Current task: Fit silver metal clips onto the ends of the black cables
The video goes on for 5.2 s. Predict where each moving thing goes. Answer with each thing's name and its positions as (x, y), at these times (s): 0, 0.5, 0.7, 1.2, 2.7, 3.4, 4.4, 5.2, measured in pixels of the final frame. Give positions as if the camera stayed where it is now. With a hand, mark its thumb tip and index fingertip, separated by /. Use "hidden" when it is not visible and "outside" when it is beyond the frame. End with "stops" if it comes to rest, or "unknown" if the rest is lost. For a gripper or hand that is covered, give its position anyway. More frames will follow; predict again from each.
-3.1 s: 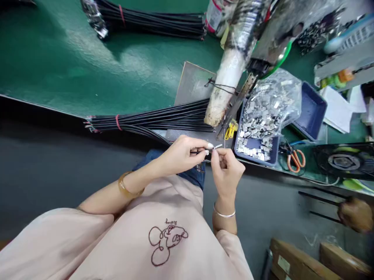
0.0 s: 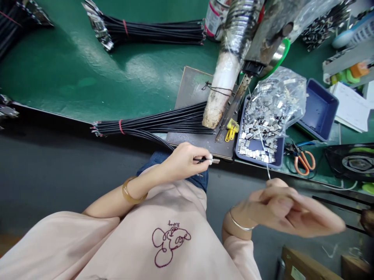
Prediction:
black cable: hidden (154, 131) (155, 131) (153, 137) (153, 136) (154, 138) (152, 137) (163, 140)
silver metal clip: hidden hidden hidden (259, 146) (214, 149) (217, 147) (221, 149) (213, 156)
left hand: (208, 162)/(209, 166) (202, 134)/(202, 136) (202, 132)/(203, 135) (206, 154)/(208, 157) (210, 152)/(212, 155) (210, 153)/(209, 158) (212, 155)/(210, 158) (208, 159)/(208, 166)

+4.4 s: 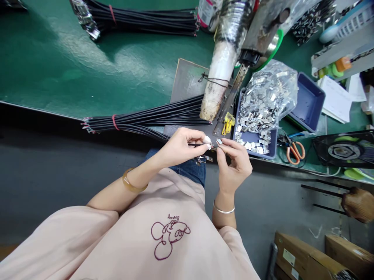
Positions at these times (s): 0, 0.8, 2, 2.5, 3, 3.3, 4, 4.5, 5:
black cable: (148, 131) (160, 135) (148, 131) stops
silver metal clip: (219, 142) (211, 149) (213, 146) (214, 138) (216, 134) (216, 133) (215, 136) (217, 145) (214, 140)
left hand: (210, 148)/(208, 151) (207, 152)/(207, 160) (210, 148)/(206, 151) (211, 141)/(208, 146) (210, 138)/(208, 144) (212, 136)/(209, 141) (209, 139)/(208, 146) (208, 146)/(210, 150) (205, 143)/(198, 156)
right hand: (219, 149)/(219, 147) (212, 154)/(214, 151) (214, 156)/(214, 154) (213, 150)/(214, 151) (216, 145)/(216, 146) (214, 144)/(214, 144) (214, 142)/(215, 143) (221, 144)/(224, 146) (222, 149)/(221, 145)

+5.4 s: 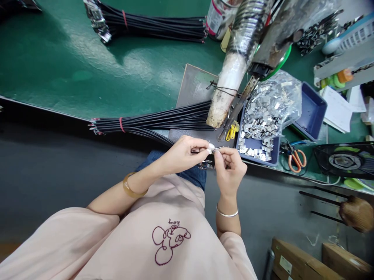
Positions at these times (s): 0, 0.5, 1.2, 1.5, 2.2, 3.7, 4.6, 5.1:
silver metal clip: (217, 149) (218, 149) (220, 142) (221, 140) (221, 140) hidden hidden hidden
silver metal clip: hidden hidden hidden hidden hidden (260, 142) (220, 151) (224, 149)
left hand: (209, 152)/(209, 158) (208, 153)/(209, 158) (214, 145)/(210, 150) (215, 142)/(212, 147) (216, 143)/(212, 145) (205, 140)/(206, 141) (210, 154)/(210, 158) (213, 148)/(211, 153)
right hand: (215, 152)/(215, 154) (217, 152)/(216, 157) (220, 151)/(221, 151) (220, 148)/(220, 148) (220, 152)/(221, 154) (259, 141)/(260, 146) (225, 154)/(223, 156) (222, 155)/(224, 153)

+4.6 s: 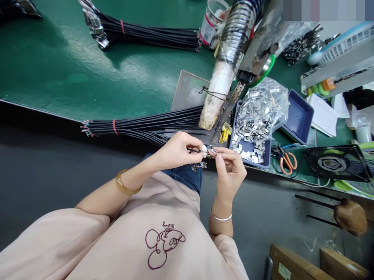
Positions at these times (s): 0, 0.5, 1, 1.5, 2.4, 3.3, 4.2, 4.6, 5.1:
silver metal clip: (213, 153) (216, 151) (212, 147) (212, 145) (214, 142) (212, 144) (209, 150) (211, 147) (213, 141)
left hand: (203, 156)/(203, 159) (206, 150)/(204, 155) (205, 149)/(202, 155) (204, 149)/(202, 156) (206, 144)/(205, 149) (206, 148)/(205, 154) (202, 151)/(203, 154) (204, 149)/(202, 155) (207, 144)/(206, 151)
right hand: (217, 156)/(216, 157) (215, 157)/(216, 155) (209, 159)/(210, 160) (208, 159)/(211, 162) (213, 153)/(213, 153) (212, 151)/(212, 151) (214, 152)/(214, 154) (213, 153)/(213, 153) (213, 148)/(211, 148)

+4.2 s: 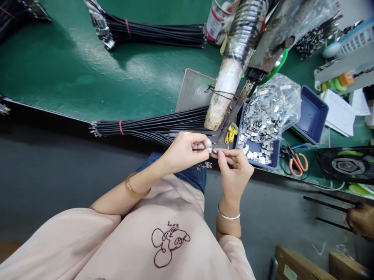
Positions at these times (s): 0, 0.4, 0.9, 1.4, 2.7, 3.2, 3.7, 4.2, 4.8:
silver metal clip: (214, 151) (216, 148) (219, 142) (218, 144) (219, 151) (218, 151) (217, 145) stops
left hand: (208, 152)/(209, 155) (210, 150)/(208, 156) (213, 144)/(212, 152) (211, 147)/(211, 153) (211, 153)/(209, 158) (211, 152)/(208, 159) (213, 144)/(208, 152) (211, 145)/(209, 151) (209, 148)/(205, 156)
right hand: (219, 153)/(220, 155) (218, 154)/(219, 154) (218, 149)/(217, 149) (218, 152)/(217, 153) (218, 155)/(218, 154) (243, 160)/(249, 154) (218, 151)/(219, 153) (218, 150)/(217, 150) (217, 151)/(217, 151)

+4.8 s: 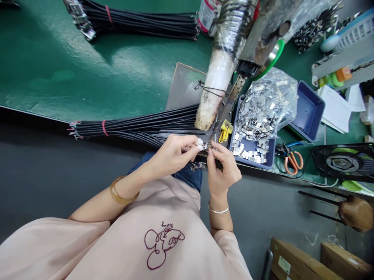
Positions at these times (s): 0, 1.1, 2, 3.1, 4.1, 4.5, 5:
silver metal clip: hidden hidden hidden (245, 147) (208, 149) (209, 148) (216, 149)
left hand: (201, 149)/(197, 157) (206, 144)/(204, 150) (205, 148)/(202, 153) (195, 153)/(197, 157) (204, 154)/(204, 156) (204, 152)/(198, 160) (203, 156)/(199, 161)
right hand: (210, 152)/(209, 152) (210, 151)/(210, 152) (212, 156)/(212, 157) (249, 146)/(249, 150) (211, 155)/(208, 156) (213, 155)/(209, 152) (221, 156)/(219, 158)

